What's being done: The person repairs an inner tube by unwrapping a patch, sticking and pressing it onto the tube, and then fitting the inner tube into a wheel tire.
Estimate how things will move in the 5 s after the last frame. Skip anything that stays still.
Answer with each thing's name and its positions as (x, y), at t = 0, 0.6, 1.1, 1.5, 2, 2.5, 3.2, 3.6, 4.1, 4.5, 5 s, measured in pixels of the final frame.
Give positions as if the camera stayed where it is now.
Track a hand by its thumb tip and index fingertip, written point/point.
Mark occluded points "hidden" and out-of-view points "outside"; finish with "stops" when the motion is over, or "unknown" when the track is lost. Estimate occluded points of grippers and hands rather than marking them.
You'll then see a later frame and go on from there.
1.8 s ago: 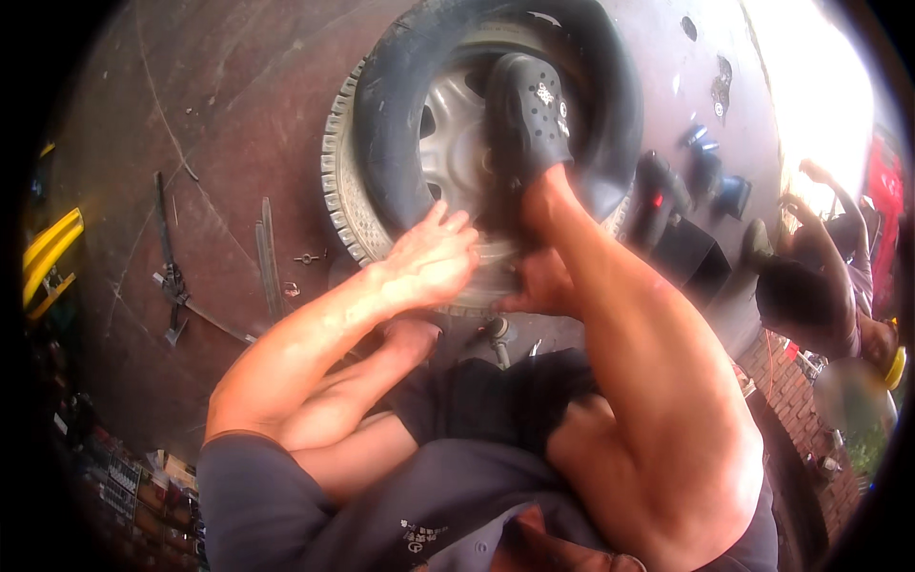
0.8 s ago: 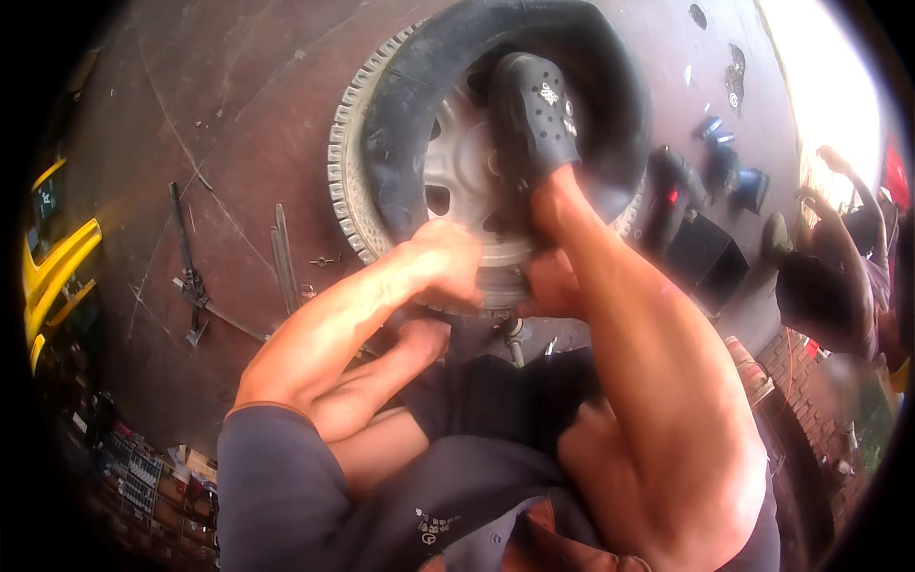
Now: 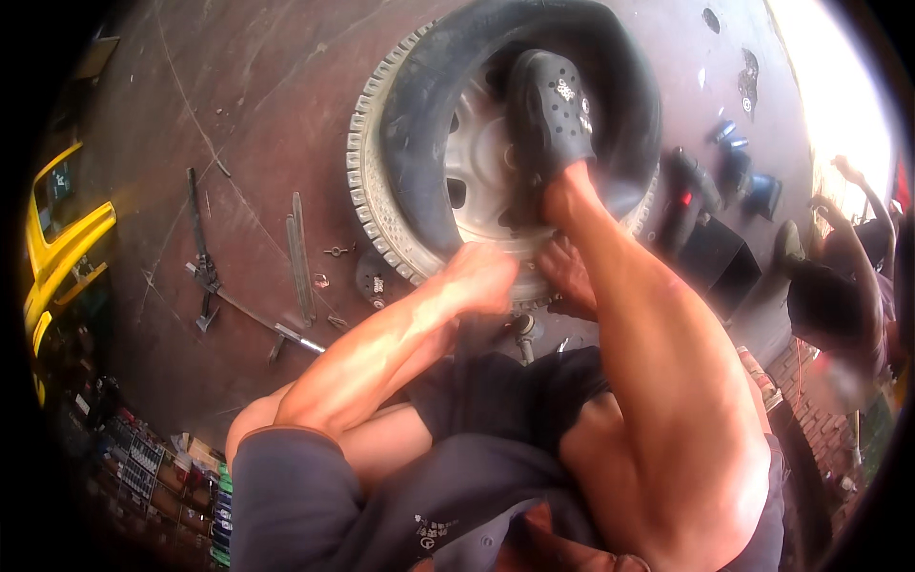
black rubber inner tube: (417, 114) (374, 228) (346, 384) (385, 165) (383, 109) (393, 91) (429, 99) (420, 103) (445, 85) (441, 61) (432, 57)
left hand: (493, 293)/(494, 277) (492, 398)/(497, 371) (458, 463)/(459, 437) (455, 333)/(463, 317) (421, 236)/(422, 212) (432, 222)/(430, 207) (444, 209)/(437, 201) (453, 195)/(456, 201) (489, 189)/(492, 200) (483, 116)/(489, 129) (437, 100)/(454, 124)
right hand: (528, 117)/(518, 115) (501, 356)/(510, 318) unknown

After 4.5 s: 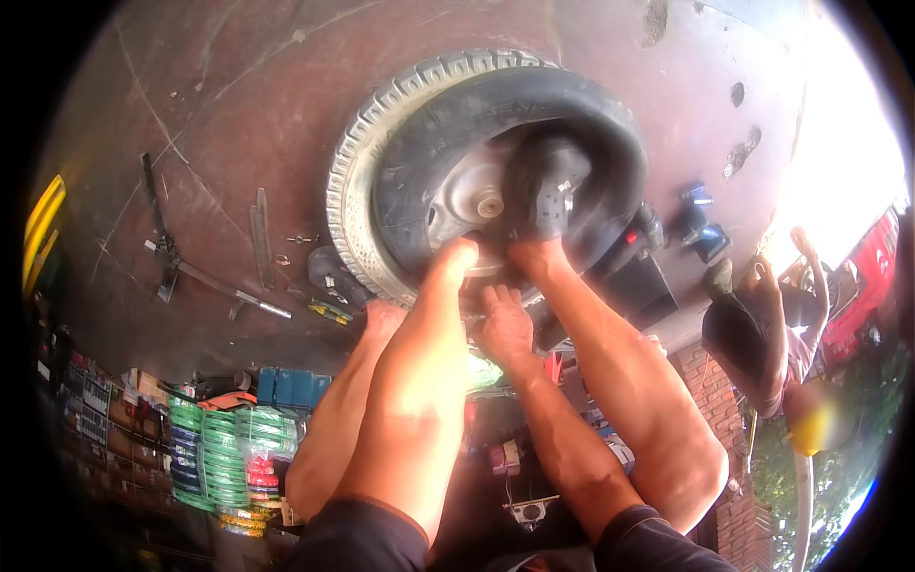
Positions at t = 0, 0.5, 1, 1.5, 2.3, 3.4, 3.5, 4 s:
black rubber inner tube: (436, 140) (427, 135) (450, 127) (440, 130) (434, 137) (426, 143) (424, 143) (416, 129)
left hand: (469, 231)/(471, 233) (431, 217)/(441, 224) (436, 223)/(452, 233) (439, 211)/(454, 222) (427, 224)/(449, 233) (417, 218)/(440, 233) (417, 223)/(440, 237) (421, 208)/(436, 225)
right hand: (490, 311)/(488, 290) (481, 292)/(475, 284) (484, 253)/(469, 253) (485, 238)/(471, 236) (471, 242)/(464, 240) (463, 239)/(463, 238) (462, 242)/(462, 241) (474, 279)/(472, 263)

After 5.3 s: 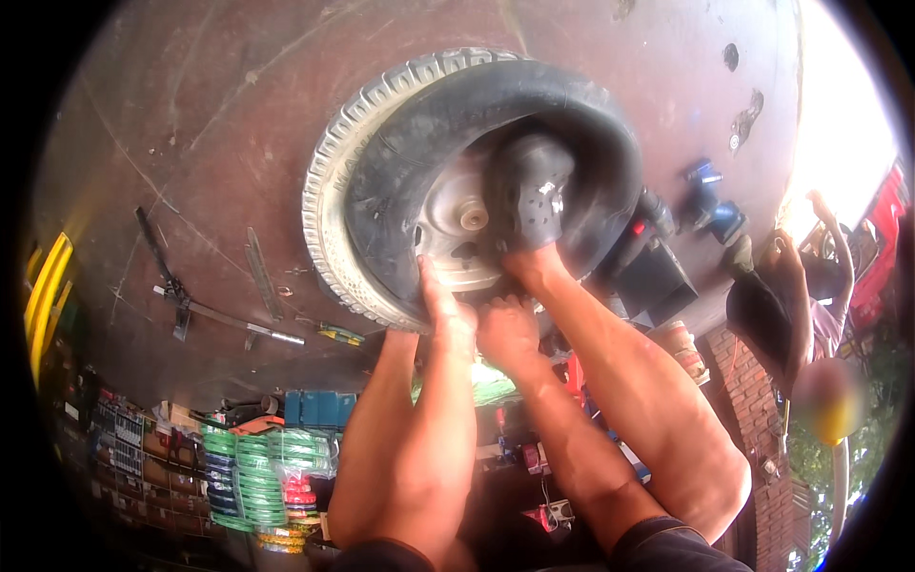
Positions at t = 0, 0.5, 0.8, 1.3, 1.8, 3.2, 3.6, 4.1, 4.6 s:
left hand: (414, 254)/(447, 245) (414, 244)/(446, 237) (418, 249)/(451, 245) (420, 238)/(446, 244) (410, 228)/(433, 236) (417, 244)/(440, 250) (421, 219)/(448, 229) (411, 219)/(438, 214) (418, 228)/(442, 226)
right hand: (484, 318)/(487, 312) (482, 257)/(468, 248) (482, 262)/(461, 257) (479, 253)/(469, 250) (464, 250)/(466, 242) (466, 250)/(461, 245) (467, 247)/(458, 238) (476, 231)/(475, 224) (478, 240)/(476, 228)

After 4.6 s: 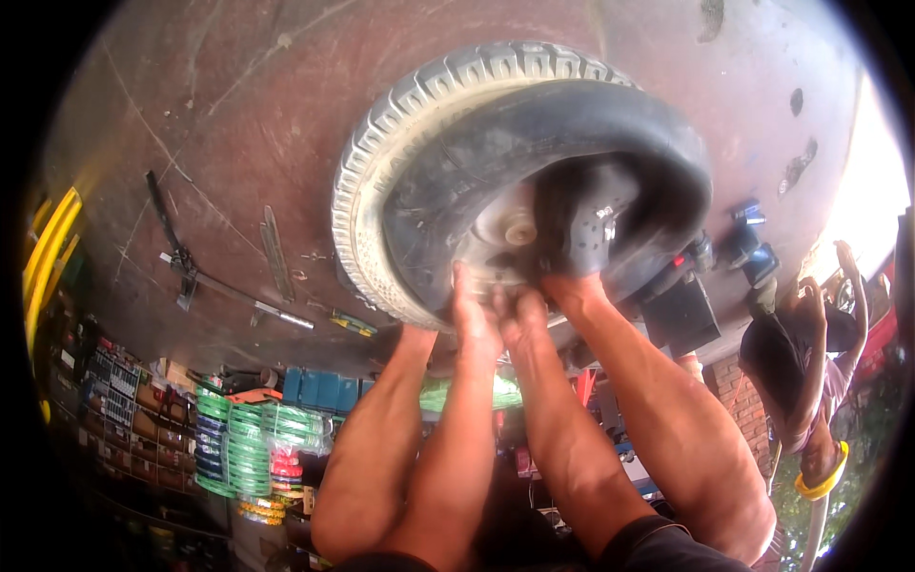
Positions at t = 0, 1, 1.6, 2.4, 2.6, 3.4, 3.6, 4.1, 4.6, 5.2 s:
black rubber inner tube: (465, 154) (403, 215) (443, 160) (449, 153) (447, 172) (452, 161) (446, 171) (448, 157) (453, 148) (448, 167)
left hand: (451, 261)/(476, 257) (434, 272)/(462, 263) (435, 264)/(455, 265) (442, 264)/(470, 264) (445, 281)/(469, 280) (438, 263)/(466, 259) (433, 276)/(463, 274) (445, 268)/(477, 273) (450, 264)/(471, 262) (445, 282)/(464, 273)
right hand: (512, 273)/(509, 259) (502, 288)/(498, 276) (498, 285)/(492, 275) (502, 285)/(492, 274) (497, 291)/(485, 283) (499, 278)/(492, 269) (488, 298)/(484, 283) (502, 291)/(488, 289) (506, 274)/(500, 266) (499, 284)/(497, 276)

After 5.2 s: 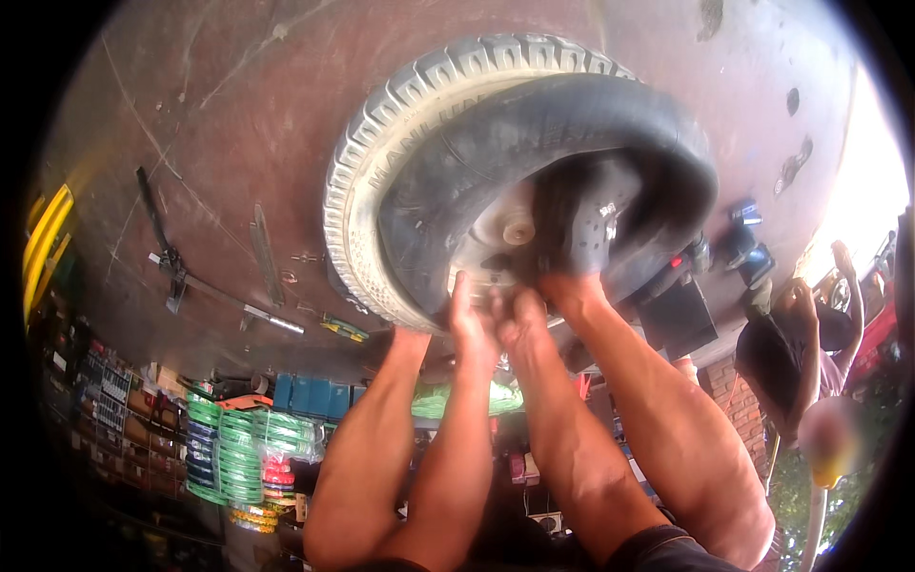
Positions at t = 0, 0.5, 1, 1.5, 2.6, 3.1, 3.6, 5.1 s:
black rubber inner tube: (460, 150) (468, 132) (452, 144) (436, 150) (469, 135) (446, 151) (440, 159) (449, 145)
left hand: (456, 270)/(476, 261) (468, 251)/(488, 251) (452, 248)/(465, 243) (451, 252)/(464, 244) (454, 221)/(470, 215) (441, 255)/(466, 240) (434, 297)/(469, 288) (436, 274)/(466, 257)
right hand: (512, 275)/(509, 267) (509, 271)/(507, 262) (513, 219)/(530, 179) (497, 225)/(529, 188) (514, 219)/(518, 197) (522, 306)/(531, 274) (501, 381)/(504, 357) (506, 321)/(504, 311)

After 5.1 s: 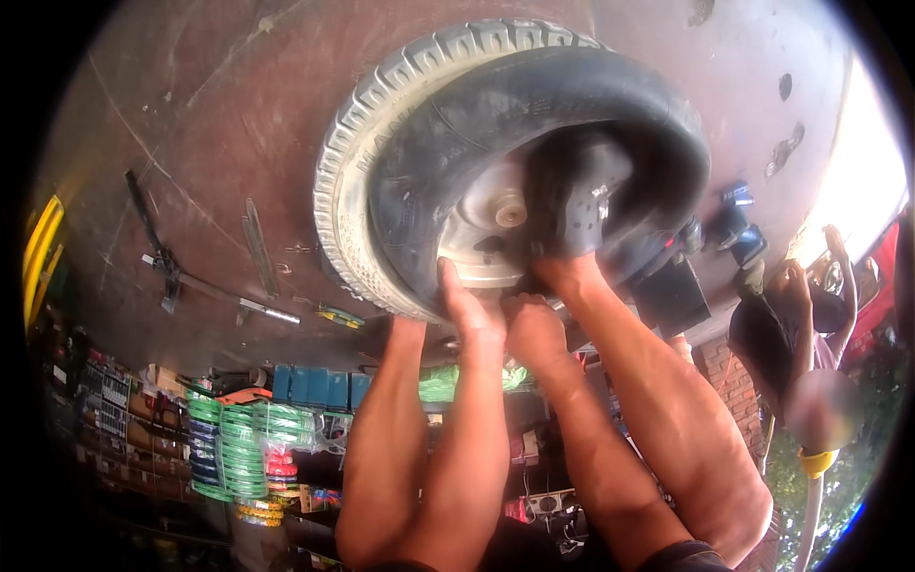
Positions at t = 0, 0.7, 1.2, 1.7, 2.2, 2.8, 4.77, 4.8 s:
black rubber inner tube: (446, 132) (442, 136) (440, 130) (452, 127) (447, 120) (450, 107) (455, 130) (456, 128)
left hand: (435, 259)/(464, 241) (427, 258)/(463, 238) (427, 237)/(453, 232) (434, 225)/(459, 223) (445, 228)/(484, 237) (439, 227)/(484, 225) (450, 254)/(478, 246) (447, 253)/(475, 247)
right hand: (504, 303)/(502, 294) (509, 264)/(493, 252) (496, 246)/(487, 237) (504, 240)/(497, 233) (501, 262)/(491, 265) (507, 264)/(494, 263) (511, 263)/(508, 258) (508, 265)/(505, 259)

